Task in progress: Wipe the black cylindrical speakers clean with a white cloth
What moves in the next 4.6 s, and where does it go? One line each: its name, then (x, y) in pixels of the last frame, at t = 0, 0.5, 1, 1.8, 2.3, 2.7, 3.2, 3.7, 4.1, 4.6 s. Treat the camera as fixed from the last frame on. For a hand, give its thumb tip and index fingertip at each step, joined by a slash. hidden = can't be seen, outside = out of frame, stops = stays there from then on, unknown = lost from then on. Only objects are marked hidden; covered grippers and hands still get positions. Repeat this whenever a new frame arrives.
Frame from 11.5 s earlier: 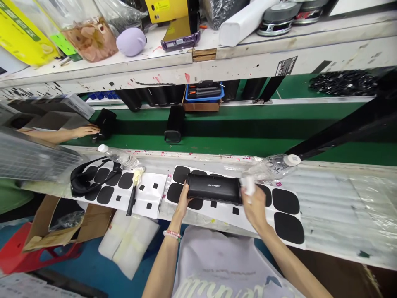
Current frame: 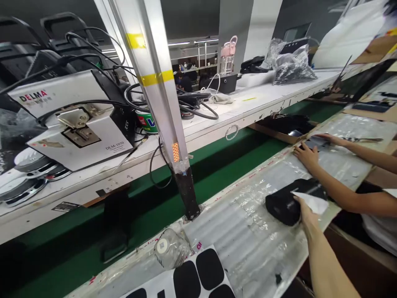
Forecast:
black cylindrical speaker: hidden (236, 275) outside outside outside outside outside outside outside outside

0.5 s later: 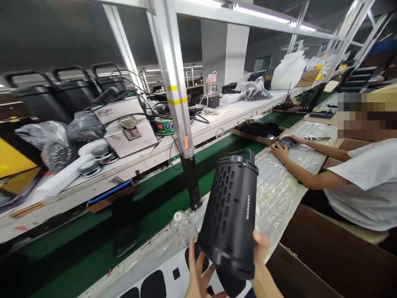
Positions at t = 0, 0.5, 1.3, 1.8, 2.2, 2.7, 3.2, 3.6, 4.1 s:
black cylindrical speaker: (230, 217) outside outside outside outside outside outside outside outside
white cloth: hidden hidden outside (173, 273) outside (186, 286) outside (182, 292) (187, 290)
left hand: (206, 264)/(187, 239) outside outside outside outside outside outside outside outside
right hand: (245, 229)/(234, 228) (211, 263)/(212, 262) outside outside outside outside/(178, 287) outside outside/(180, 296) outside/(183, 297)

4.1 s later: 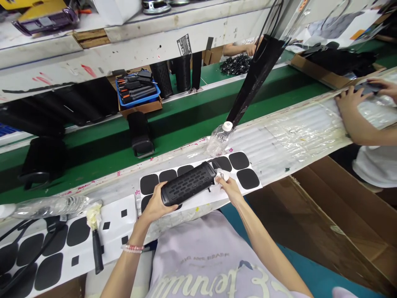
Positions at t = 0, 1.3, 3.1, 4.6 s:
white cloth: (222, 175) (223, 176) (222, 171) (181, 176)
left hand: (175, 203)/(166, 182) (176, 205)/(167, 183) (175, 207)/(167, 193) unknown
right hand: (217, 178)/(216, 178) (218, 180)/(218, 179) (214, 161)/(218, 163) (168, 194)/(166, 186)

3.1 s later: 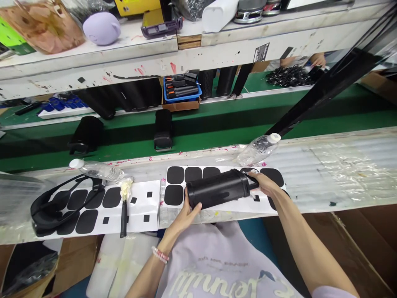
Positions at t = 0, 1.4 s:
white cloth: (254, 184) (214, 176)
right hand: (246, 170)/(251, 174) (199, 190)/(197, 181)

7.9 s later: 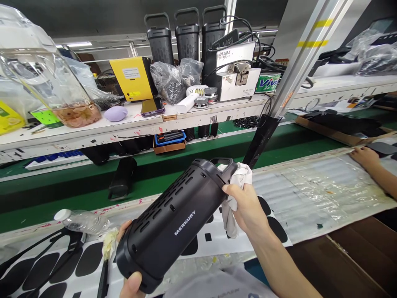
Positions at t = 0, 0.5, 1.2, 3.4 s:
black cylindrical speaker: (173, 223) (174, 223) (196, 220) (166, 214)
white cloth: (236, 193) (233, 192) (241, 170) (225, 209)
right hand: (221, 183)/(224, 171) (222, 183)/(225, 176) (234, 167)/(230, 173) (217, 185)/(205, 190)

